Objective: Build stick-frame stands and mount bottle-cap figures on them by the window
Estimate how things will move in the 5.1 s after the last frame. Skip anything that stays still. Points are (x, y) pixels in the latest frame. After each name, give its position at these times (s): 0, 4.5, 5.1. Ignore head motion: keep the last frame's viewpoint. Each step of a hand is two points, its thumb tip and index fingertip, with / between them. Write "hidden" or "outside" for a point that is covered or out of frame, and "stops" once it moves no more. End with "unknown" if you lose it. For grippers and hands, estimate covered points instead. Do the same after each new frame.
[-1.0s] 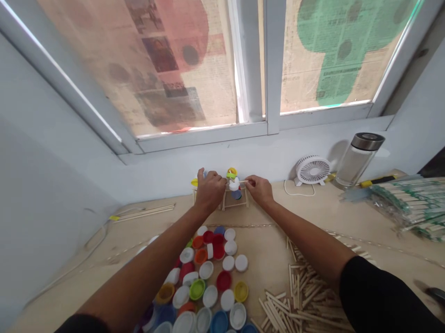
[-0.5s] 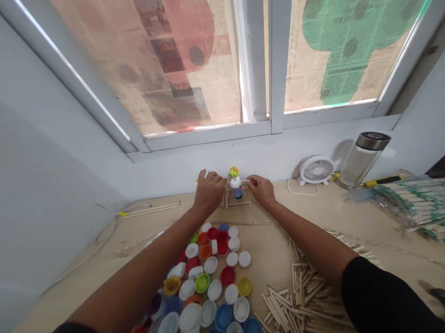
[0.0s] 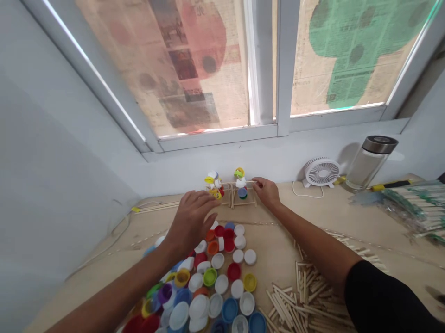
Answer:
right hand: (252, 184)/(253, 180) (252, 184)/(255, 181) (262, 182)/(262, 175)

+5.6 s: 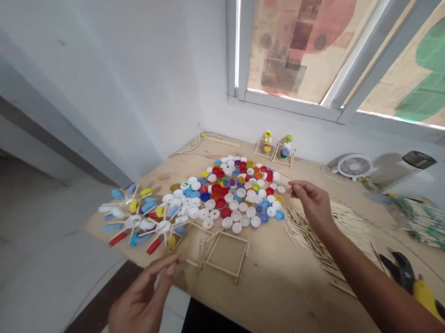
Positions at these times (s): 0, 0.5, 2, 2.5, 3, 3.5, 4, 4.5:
thin wooden stick: hidden hidden hidden hidden (338, 288) (341, 288) (331, 287) (329, 286)
left hand: (175, 265)/(176, 257) (196, 284)/(200, 274) (230, 292)/(232, 281) (230, 293)/(230, 282) (229, 304)/(234, 293) (134, 277)/(139, 258) (156, 240)/(163, 234) (155, 241)/(159, 237)
right hand: (295, 185)/(289, 183) (260, 267)/(254, 252) (302, 294)/(299, 271) (351, 299)/(344, 289) (345, 303)/(343, 298) (345, 303)/(342, 298) (340, 300)/(336, 293) (339, 301)/(335, 292)

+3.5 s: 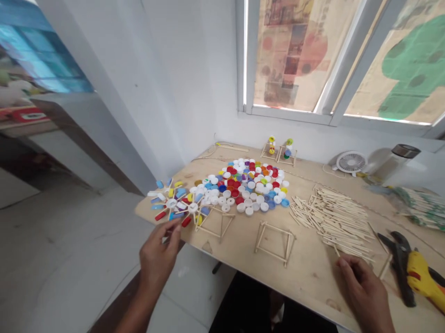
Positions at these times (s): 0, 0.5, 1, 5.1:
thin wooden stick: (338, 253) (330, 254) (329, 254) (337, 248)
left hand: (180, 228)/(181, 220) (191, 209)/(194, 208) (190, 210)/(192, 210) unknown

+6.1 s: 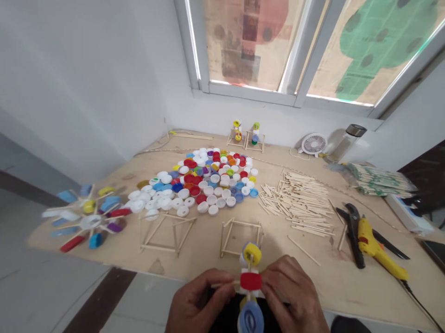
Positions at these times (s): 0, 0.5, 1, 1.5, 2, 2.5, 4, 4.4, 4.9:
bottle-cap wheel with red, yellow, blue and white caps: (250, 285) (254, 238) (246, 234) (248, 244) (247, 236) stops
left hand: (232, 288)/(232, 286) (218, 238)/(216, 229) (219, 238)/(216, 225) (218, 241)/(219, 235) (218, 239)/(215, 229) (223, 236)/(221, 226) (227, 237)/(227, 227) (228, 238)/(229, 226) (226, 238)/(225, 224)
right hand: (264, 285)/(257, 290) (264, 239)/(258, 239) (259, 234)/(253, 235) (258, 243)/(253, 246) (259, 232)/(254, 237) (254, 229)/(249, 233) (254, 230)/(251, 234) (255, 231)/(252, 234) (263, 238)/(263, 228)

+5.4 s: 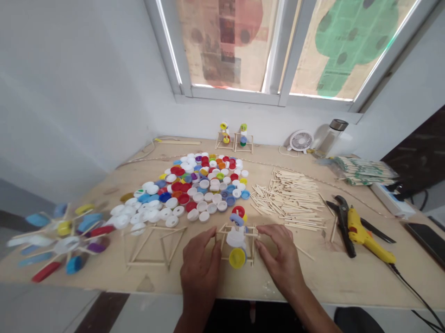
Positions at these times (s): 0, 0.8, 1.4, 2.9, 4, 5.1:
bottle-cap wheel with red, yellow, blue and white caps: (236, 238) (237, 237) (237, 237) (238, 237) (238, 236) (261, 161)
wooden stick-frame stand: (237, 245) (237, 245) (237, 246) (237, 246) (237, 245) (258, 172)
left hand: (217, 245)/(216, 232) (218, 241)/(217, 234) (218, 241)/(218, 235) (215, 251)/(210, 238) (219, 255)/(218, 249) (244, 169)/(245, 170)
right hand: (260, 241)/(257, 233) (260, 239)/(255, 234) (261, 239)/(255, 233) (264, 249)/(260, 239) (259, 256)/(256, 261) (275, 179)/(272, 183)

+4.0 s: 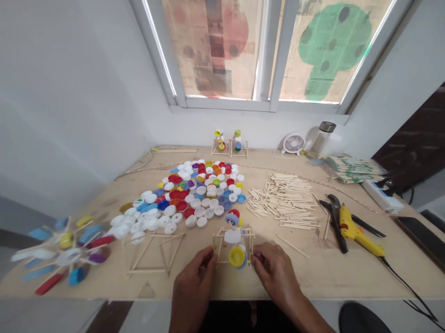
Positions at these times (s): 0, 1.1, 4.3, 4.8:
bottle-cap wheel with red, yellow, blue and white caps: (234, 239) (255, 161) (257, 139) (257, 139)
wooden stick-frame stand: (234, 247) (253, 172) (256, 147) (256, 147)
left hand: (216, 258)/(216, 252) (238, 174)/(239, 174) unknown
right hand: (254, 256)/(252, 262) (267, 181)/(265, 186) unknown

